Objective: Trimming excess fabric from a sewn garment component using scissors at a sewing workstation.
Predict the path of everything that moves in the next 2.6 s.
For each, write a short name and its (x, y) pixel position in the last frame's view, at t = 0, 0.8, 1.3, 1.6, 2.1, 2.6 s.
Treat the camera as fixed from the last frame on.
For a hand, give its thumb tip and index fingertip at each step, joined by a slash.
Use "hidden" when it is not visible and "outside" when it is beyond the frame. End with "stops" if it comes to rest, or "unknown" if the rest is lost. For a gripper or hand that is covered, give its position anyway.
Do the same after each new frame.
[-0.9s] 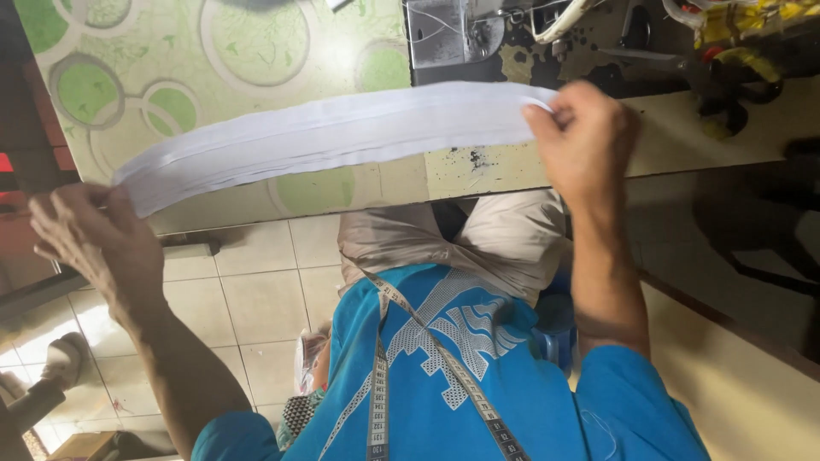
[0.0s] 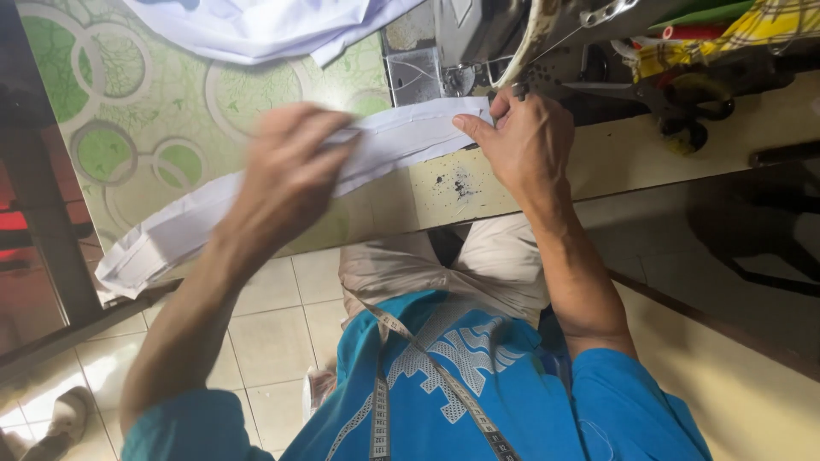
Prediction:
long white fabric collar strip: (288, 179) (284, 161) (271, 161) (273, 154) (271, 152) (268, 148)
left hand: (352, 146)/(361, 140) (423, 141)/(439, 128) (420, 127)/(438, 112) (421, 118)/(441, 101) (421, 107)/(439, 94) (421, 102)/(440, 91)
right hand: (455, 120)/(499, 130) (478, 130)/(464, 126) (480, 127)/(465, 123) (486, 120)/(465, 114) (489, 116)/(459, 102) (494, 116)/(459, 93)

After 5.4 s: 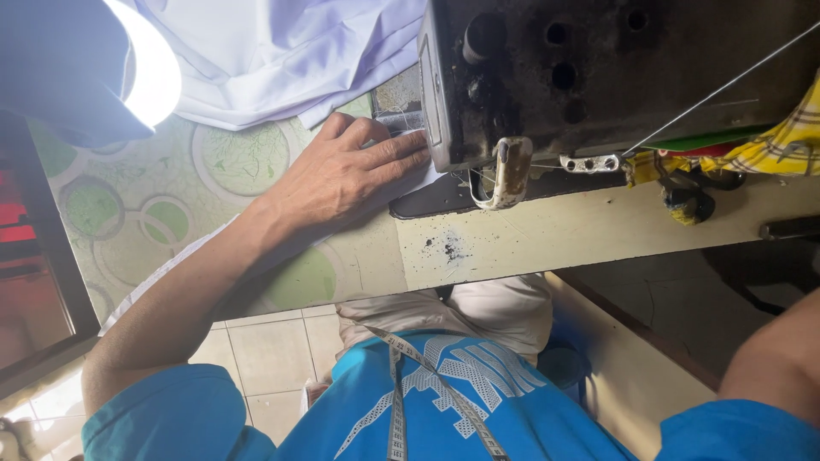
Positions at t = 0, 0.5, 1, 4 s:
long white fabric collar strip: (241, 218) (275, 247) (284, 240) (293, 241)
left hand: (408, 178)/(428, 153) (414, 170)/(428, 147) (414, 161)/(429, 138) (414, 159)/(429, 136)

